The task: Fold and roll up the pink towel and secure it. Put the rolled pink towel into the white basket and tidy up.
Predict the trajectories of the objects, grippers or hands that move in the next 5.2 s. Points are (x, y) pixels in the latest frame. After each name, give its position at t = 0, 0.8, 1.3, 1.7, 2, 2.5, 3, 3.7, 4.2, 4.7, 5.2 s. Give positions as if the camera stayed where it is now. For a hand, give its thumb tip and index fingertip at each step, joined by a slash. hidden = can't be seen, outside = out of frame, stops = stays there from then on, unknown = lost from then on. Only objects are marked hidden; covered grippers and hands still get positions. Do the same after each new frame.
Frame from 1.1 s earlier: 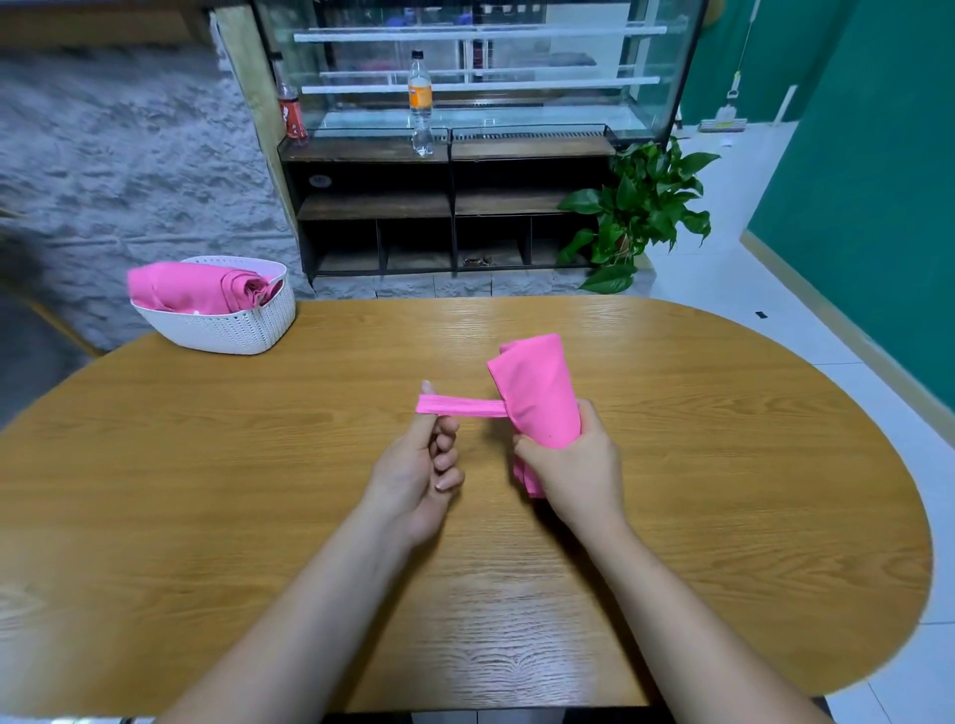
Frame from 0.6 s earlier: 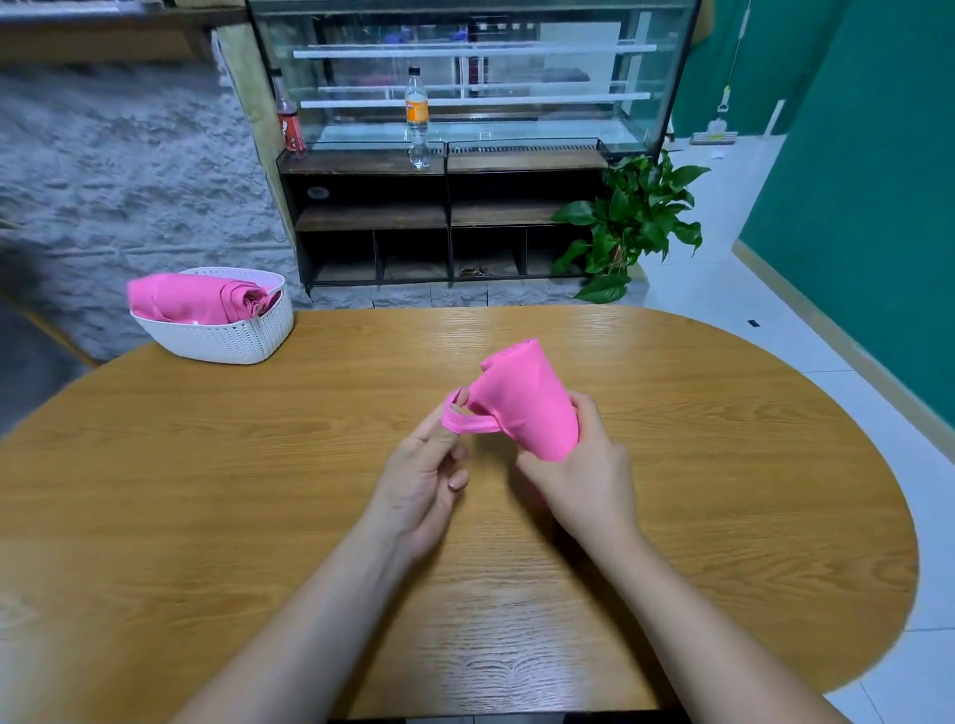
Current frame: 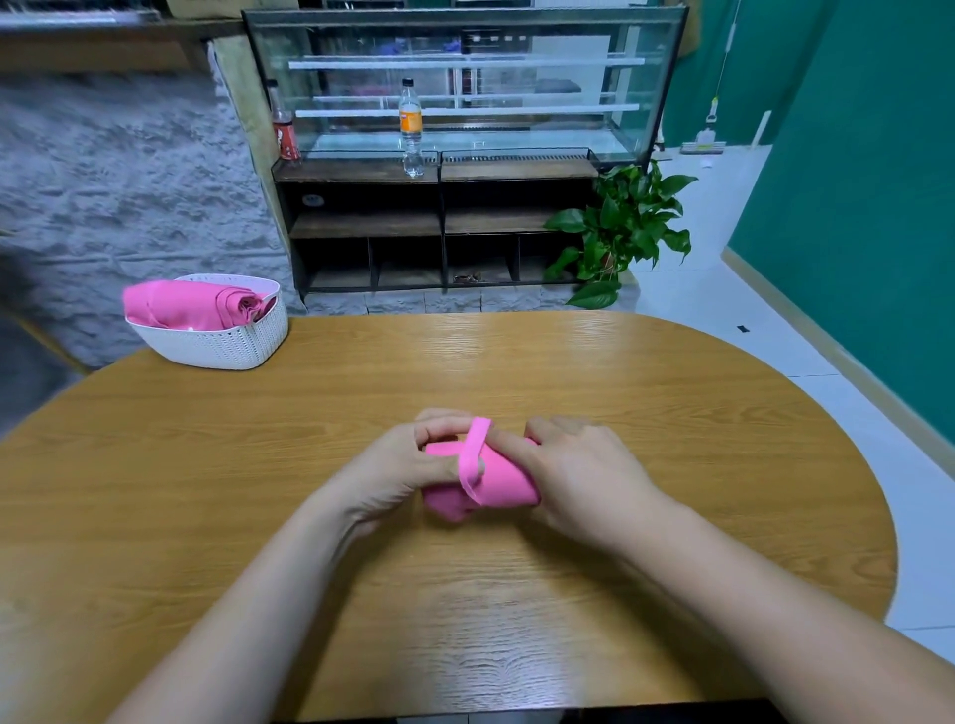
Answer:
bright pink towel with strap: (485, 472) (499, 432) (455, 415) (408, 382) (348, 375) (233, 254) (214, 263) (228, 273) (219, 271) stops
left hand: (484, 472)/(491, 431) (501, 473)/(504, 476) (436, 421)/(422, 423) (367, 394)/(376, 394) (355, 371)/(342, 372) (251, 268)/(216, 232) (208, 276)/(220, 240) (216, 251)/(235, 253) (288, 354)/(289, 332) (405, 481)/(394, 432) (411, 494)/(403, 445)
right hand: (531, 506)/(497, 433) (528, 475)/(527, 409) (474, 477)/(486, 376) (432, 450)/(448, 375) (366, 449)/(371, 366) (347, 430)/(335, 389) (351, 430)/(351, 414) (349, 429)/(353, 424) (387, 425)/(392, 415) (471, 459)/(486, 422) (484, 469)/(496, 432)

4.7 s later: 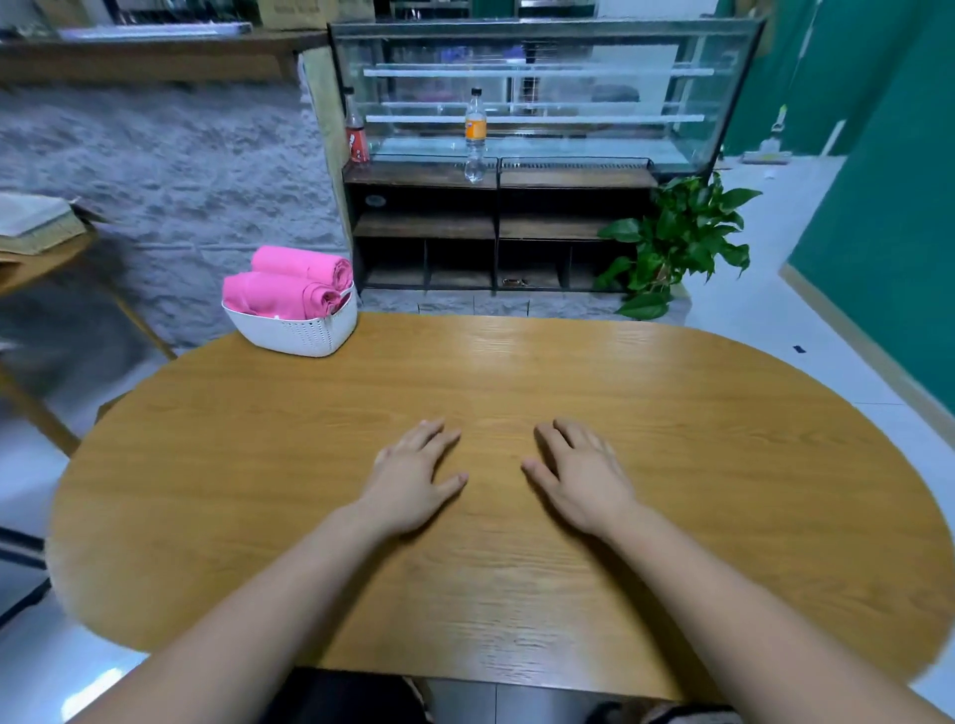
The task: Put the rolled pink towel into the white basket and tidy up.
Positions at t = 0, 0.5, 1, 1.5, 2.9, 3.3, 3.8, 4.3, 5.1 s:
bright pink towel with strap: (301, 267) (301, 267) (301, 267) (301, 267) (393, 303) (387, 304) (391, 315) (377, 303) (378, 307)
darker pink rolled towel: (281, 296) (281, 296) (281, 296) (281, 296) (349, 302) (337, 281) (342, 289) (337, 274) (349, 295)
white woven plastic basket: (295, 325) (295, 325) (295, 325) (295, 325) (369, 298) (358, 284) stops
left hand: (465, 471)/(455, 426) (471, 483)/(464, 438) (452, 365)/(448, 343) (307, 299)/(307, 294) (313, 253)/(327, 274) (361, 265)/(330, 245) (347, 321)/(354, 270) (347, 247)/(343, 239) (352, 262)/(343, 250)
right hand: (529, 456)/(542, 423) (541, 467)/(552, 434) (517, 368)/(521, 353) (399, 296)/(402, 284) (390, 253)/(415, 260) (378, 260)/(409, 256) (366, 260)/(366, 269) (359, 256)/(380, 246) (370, 266)/(395, 247)

